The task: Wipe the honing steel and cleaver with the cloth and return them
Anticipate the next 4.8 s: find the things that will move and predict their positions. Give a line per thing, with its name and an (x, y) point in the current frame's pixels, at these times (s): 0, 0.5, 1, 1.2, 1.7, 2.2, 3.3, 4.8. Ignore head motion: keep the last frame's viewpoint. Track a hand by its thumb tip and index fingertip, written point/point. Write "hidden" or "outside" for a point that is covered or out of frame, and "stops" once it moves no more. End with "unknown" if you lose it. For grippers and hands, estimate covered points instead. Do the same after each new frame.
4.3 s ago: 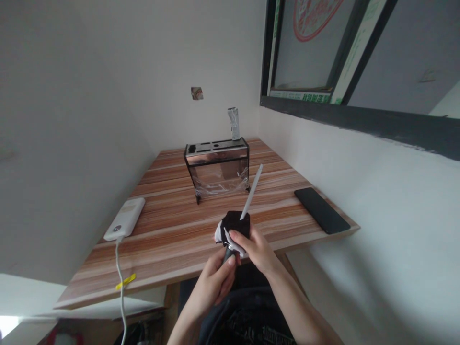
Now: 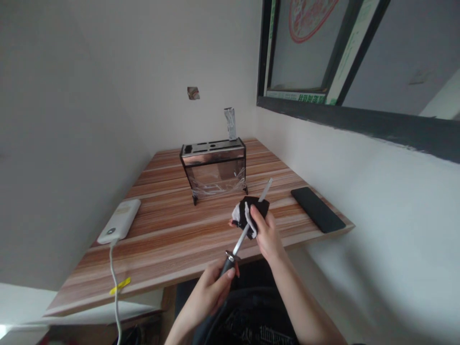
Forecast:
honing steel with black handle: (237, 246) (237, 258) (232, 240) (230, 238) (230, 239) (231, 243) (240, 242) (243, 253)
black and white cloth: hidden (269, 198) (236, 220) (228, 228) (230, 229) (230, 231) (249, 215) (270, 206)
left hand: (236, 267)/(238, 275) (235, 280)/(236, 287) (232, 259)/(236, 266) (231, 255)/(233, 263) (224, 259)/(226, 271) (235, 260)/(233, 272) (238, 265)/(232, 282) (237, 275)/(232, 290)

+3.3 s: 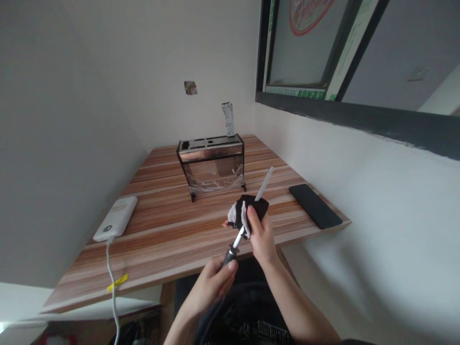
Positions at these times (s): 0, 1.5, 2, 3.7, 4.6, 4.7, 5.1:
honing steel with black handle: (238, 239) (240, 249) (232, 236) (234, 237) (237, 236) (238, 239) (238, 249)
black and white cloth: (247, 212) (268, 202) (231, 227) hidden (246, 211) (252, 204) (273, 189)
left hand: (236, 261)/(230, 278) (235, 271)/(230, 286) (231, 254)/(229, 268) (232, 257)/(230, 273) (233, 258)/(233, 273) (234, 260)/(232, 276) (232, 272)/(229, 286)
right hand: (246, 210)/(235, 214) (272, 194)/(262, 195) (226, 234)/(221, 229) unknown

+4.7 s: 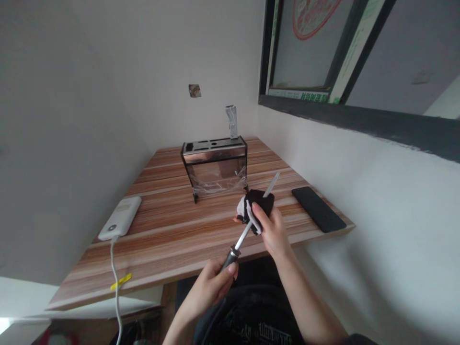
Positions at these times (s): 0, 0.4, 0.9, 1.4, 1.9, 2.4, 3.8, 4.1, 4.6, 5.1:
honing steel with black handle: (240, 241) (241, 252) (238, 243) (233, 238) (233, 238) (237, 249) (234, 227) (223, 199) (212, 130) (188, 24)
black and white cloth: (255, 207) (276, 192) (257, 203) (232, 227) (233, 226) (262, 200) (290, 196) (281, 200) (269, 201) (270, 212)
left hand: (236, 263)/(234, 279) (234, 274)/(231, 289) (235, 266)/(234, 282) (231, 257)/(232, 271) (232, 258)/(233, 272) (230, 271)/(233, 287) (199, 242)/(198, 236) (176, 199)/(181, 196) (148, 45)/(167, 85) outside
right hand: (253, 206)/(247, 204) (275, 188)/(271, 183) (258, 200)/(252, 196) (225, 238)/(224, 224) (230, 229)/(221, 226) (261, 197)/(254, 195) (299, 187)/(287, 186) (290, 190)/(281, 186) (272, 196)/(265, 194) (268, 205)/(272, 191)

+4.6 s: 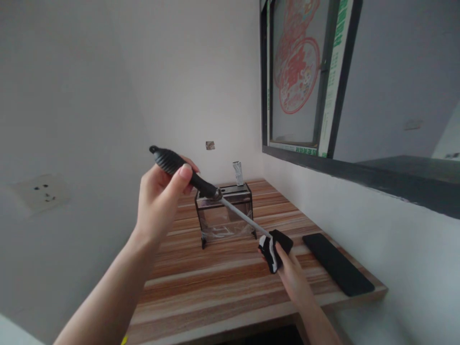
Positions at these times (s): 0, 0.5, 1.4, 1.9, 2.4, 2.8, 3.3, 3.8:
honing steel with black handle: (219, 196) (209, 126) (215, 149) (218, 152) (222, 170) (222, 181) (222, 186) (223, 190)
black and white cloth: (275, 249) (278, 263) (259, 274) stops
left hand: (190, 164)/(195, 171) (194, 83)/(194, 98) (213, 115)/(208, 123) (220, 124)/(214, 131) (225, 145)/(217, 151) (224, 158)/(217, 164) (225, 167)/(219, 172) (227, 172)/(220, 176)
right hand: (278, 243)/(272, 240) (276, 254)/(280, 237) (267, 254)/(266, 261) (270, 254)/(268, 265) (268, 255)/(267, 266) stops

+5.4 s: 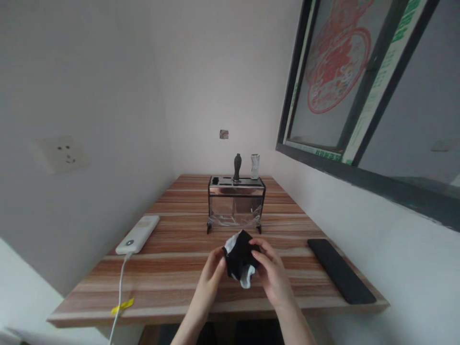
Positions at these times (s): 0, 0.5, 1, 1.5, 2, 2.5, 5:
black and white cloth: (241, 257) (223, 265) (221, 263) (220, 261) (223, 265) (225, 265) hidden
steel cleaver with silver handle: (254, 172) (254, 172) (254, 172) (254, 172) (254, 172) (255, 174) (335, 207)
right hand: (252, 252)/(252, 243) (231, 274)/(228, 244) (248, 257)/(242, 241) (261, 164)/(253, 161) (251, 162)/(250, 167) (234, 170)/(233, 165) (319, 254)/(323, 265)

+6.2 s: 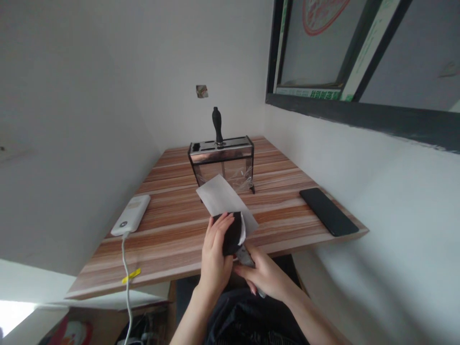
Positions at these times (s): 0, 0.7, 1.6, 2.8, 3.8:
black and white cloth: (231, 231) (238, 237) (240, 235) (213, 194) (246, 233)
steel cleaver with silver handle: (230, 211) (228, 216) (231, 209) (240, 222) (230, 207)
left hand: (224, 249)/(235, 218) (251, 263)/(266, 239) (256, 263)/(270, 236) (230, 209)/(235, 188) (264, 261)/(277, 238)
right hand: (230, 268)/(233, 258) (239, 273)/(243, 274) (246, 267)/(245, 274) (246, 271)/(247, 269) (251, 265)/(240, 251)

